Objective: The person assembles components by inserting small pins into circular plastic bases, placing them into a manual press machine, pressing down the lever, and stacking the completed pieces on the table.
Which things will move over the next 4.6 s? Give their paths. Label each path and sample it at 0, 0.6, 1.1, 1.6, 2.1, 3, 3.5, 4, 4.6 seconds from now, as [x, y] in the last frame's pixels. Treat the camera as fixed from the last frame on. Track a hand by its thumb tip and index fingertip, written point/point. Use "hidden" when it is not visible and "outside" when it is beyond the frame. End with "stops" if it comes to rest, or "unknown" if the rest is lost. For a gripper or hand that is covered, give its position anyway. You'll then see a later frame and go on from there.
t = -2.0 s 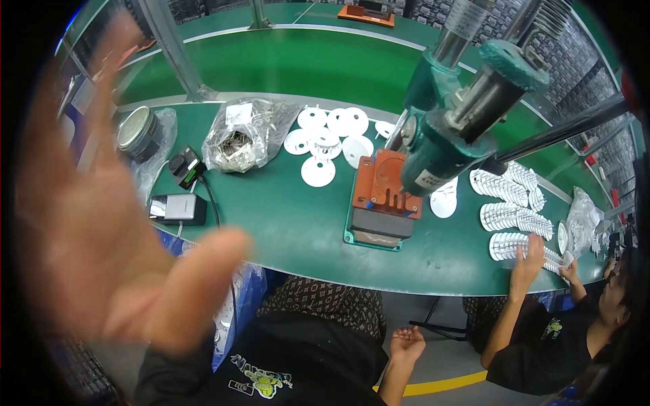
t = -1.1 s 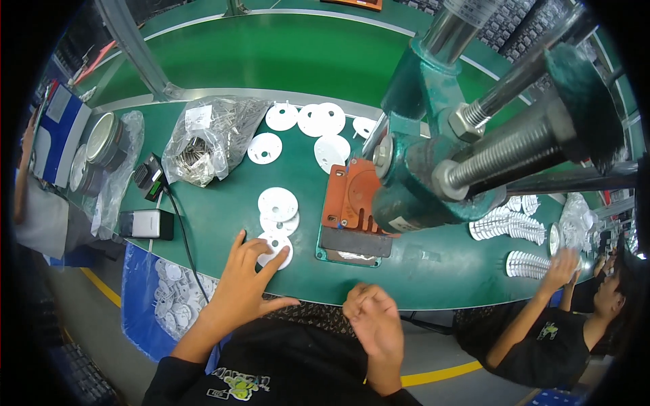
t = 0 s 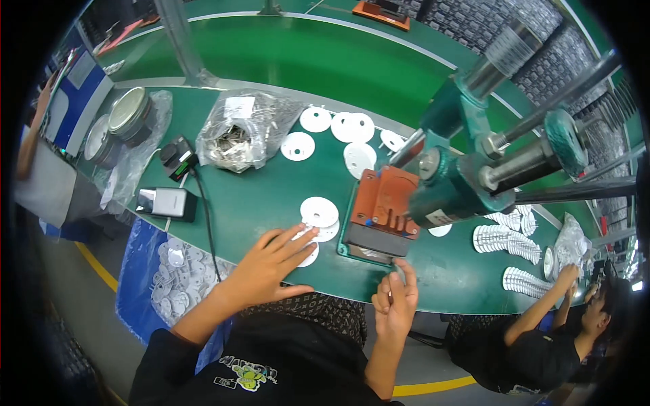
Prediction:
white plastic disc: [304, 251] [311, 265] [301, 248] [323, 266] [328, 268] [334, 271] [353, 275] [399, 201] [400, 198]
small metal pin: hidden [360, 267] [354, 269] [341, 280] [339, 282] [343, 284] hidden hidden hidden
left hand: [297, 290]/[302, 255] [304, 293]/[316, 264] [296, 237]/[296, 243] [320, 252]/[315, 260] [326, 254]/[321, 263] [331, 254]/[326, 266] [342, 263]/[345, 273] [343, 265]/[351, 252] [387, 248]/[403, 213]
right hand: [389, 273]/[386, 265] [362, 272]/[363, 263] [354, 271]/[354, 261] [346, 285]/[349, 275] [342, 289]/[349, 282] [346, 290]/[352, 287] [361, 293]/[364, 287] [396, 243]/[403, 223] [537, 287]/[542, 256]

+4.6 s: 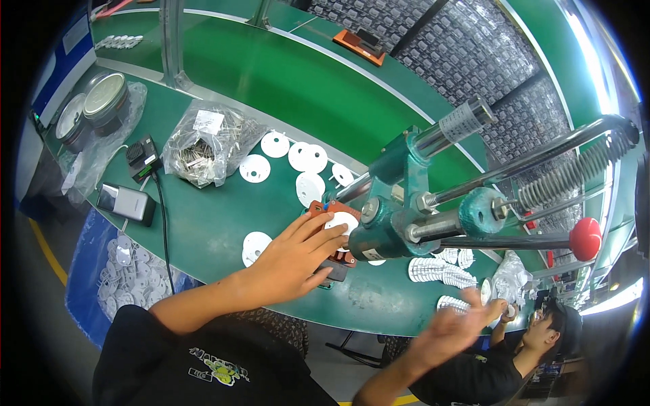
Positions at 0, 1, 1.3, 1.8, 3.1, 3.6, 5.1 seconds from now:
white plastic disc: [342, 227] [362, 229] [347, 226] [342, 259] [378, 260] stops
press lever with red knob: [523, 243] [437, 294] [502, 271] [513, 237] stops
small metal pin: hidden hidden hidden hidden hidden [385, 290] [282, 319]
left hand: [328, 272]/[344, 242] [360, 266]/[364, 238] [331, 253]/[343, 229] [326, 273]/[342, 239] [233, 258]/[238, 255] [257, 272]/[253, 225] [246, 244]/[247, 223]
right hand: [469, 312]/[474, 286] [410, 368]/[406, 368] [552, 326]/[547, 258] [358, 291]/[355, 287] [355, 260]/[386, 263] [378, 286]/[390, 283] [280, 326]/[280, 317]

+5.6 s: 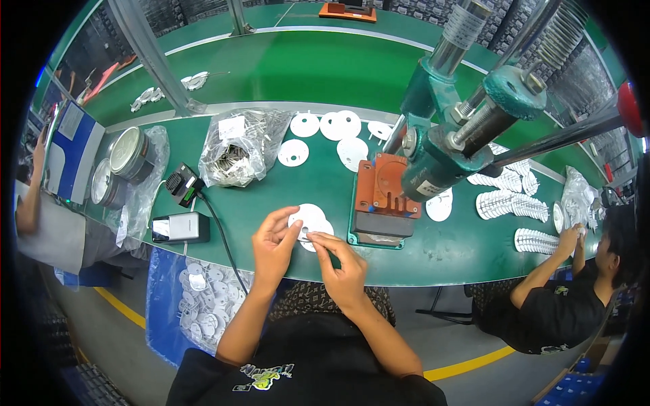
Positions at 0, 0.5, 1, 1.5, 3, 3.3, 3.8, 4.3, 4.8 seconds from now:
white plastic disc: [307, 222] [303, 220] [362, 248] [394, 200] [396, 184] [392, 185] [393, 186] [391, 298] [441, 227]
press lever with red knob: [564, 137] [564, 137] [564, 137] [564, 137] [491, 254] [508, 243] [569, 134] stops
left hand: [298, 224]/[294, 208] [293, 225]/[288, 211] [335, 265]/[333, 231] [350, 257]/[357, 229] [398, 211]/[396, 167] [387, 201]/[387, 158] [384, 207]/[386, 171] [391, 307]/[390, 287] [380, 294]/[385, 267]
right hand: [315, 247]/[315, 237] [304, 251]/[303, 240] [365, 268]/[366, 259] [394, 223]/[397, 203] [487, 373]/[479, 356] [515, 388]/[497, 365] [585, 241]/[603, 205] [380, 290]/[401, 273] [418, 233]/[452, 217]

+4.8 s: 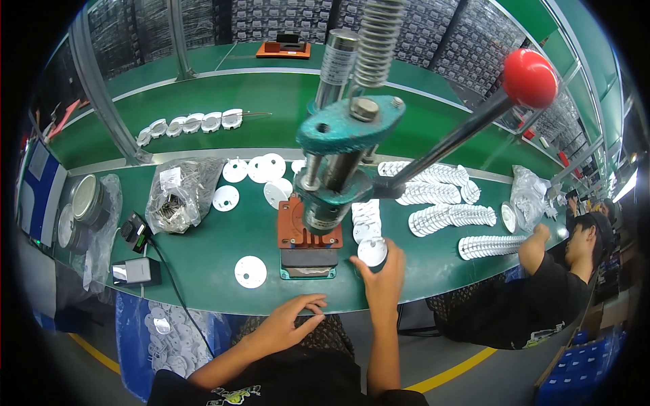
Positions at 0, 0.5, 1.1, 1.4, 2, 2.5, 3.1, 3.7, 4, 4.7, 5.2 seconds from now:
white plastic disc: [373, 252] [371, 239] [393, 239] [395, 233] [395, 239] [377, 242] [370, 240] stops
white plastic disc: [278, 191] [278, 191] [278, 191] [278, 191] [278, 191] [278, 191] [278, 191] [278, 191] [260, 223] [257, 230] [257, 230]
white plastic disc: [225, 198] [225, 198] [225, 198] [225, 198] [225, 198] [225, 198] [225, 198] [225, 198] [225, 202] [224, 210] [222, 213]
white plastic disc: [271, 167] [271, 167] [271, 167] [271, 167] [271, 167] [271, 167] [271, 167] [272, 185] [272, 193] [263, 199] [267, 197]
white plastic disc: [257, 170] [257, 170] [257, 170] [257, 170] [257, 170] [257, 170] [257, 170] hidden hidden [242, 203] [243, 201]
left hand: [322, 322]/[323, 296] [318, 315]/[327, 297] [182, 335]/[195, 342] [232, 360]/[214, 360] [217, 326]/[191, 315] [212, 322]/[194, 313] [183, 244]/[183, 232] [303, 184]/[303, 182] [273, 204]/[279, 198] [274, 266]/[262, 216] [182, 218]/[183, 211]
right hand: [354, 260]/[386, 240] [358, 247]/[390, 228] [384, 237]/[407, 222] [386, 227]/[409, 218] [379, 234]/[396, 223] [388, 240]/[404, 231] [390, 250]/[396, 241] [384, 250]/[382, 243] [378, 251]/[377, 244] [382, 248]/[377, 242] [386, 245]/[383, 238]

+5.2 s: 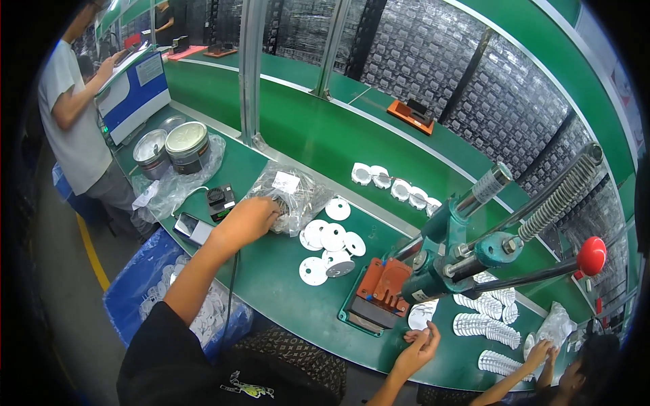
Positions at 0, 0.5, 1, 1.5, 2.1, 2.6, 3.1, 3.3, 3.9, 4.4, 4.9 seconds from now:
left hand: [272, 219]/[275, 213] [271, 215]/[282, 205] [274, 215]/[280, 210] [282, 213]/[286, 208] [273, 218]/[274, 214] [260, 205]/[267, 189] [263, 205]/[268, 194] [255, 205]/[263, 192] [265, 198]/[264, 187] [266, 198]/[269, 190] [258, 198]/[259, 193]
right hand: [428, 328]/[427, 322] [427, 328]/[428, 322] [426, 328]/[428, 321] [429, 327]/[429, 321] [419, 326]/[420, 322] [408, 319]/[412, 313] [404, 318]/[408, 311] [405, 318]/[409, 313] [403, 320]/[403, 315] stops

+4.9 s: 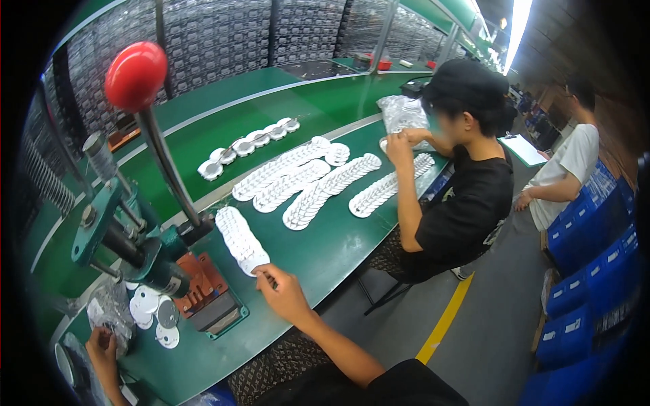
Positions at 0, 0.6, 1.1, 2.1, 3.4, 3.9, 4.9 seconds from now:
white plastic disc: [168, 314] [168, 314] [168, 314] [169, 317] [225, 349] [251, 336] [246, 329]
bunch of small metal pins: [106, 333] [104, 340] [147, 353] [277, 358] [289, 372] [291, 336] [283, 339]
left hand: [111, 339]/[107, 336] [108, 341]/[105, 337] [264, 363]/[263, 346] [173, 326]/[167, 325] [222, 356]/[220, 352] [249, 343]/[249, 341] [248, 335]/[247, 334]
right hand: [259, 275]/[255, 273] [272, 266]/[267, 265] [261, 324]/[239, 331] [269, 333]/[254, 352] [288, 366]/[282, 367] [282, 343]/[279, 341] [273, 339]/[270, 332]

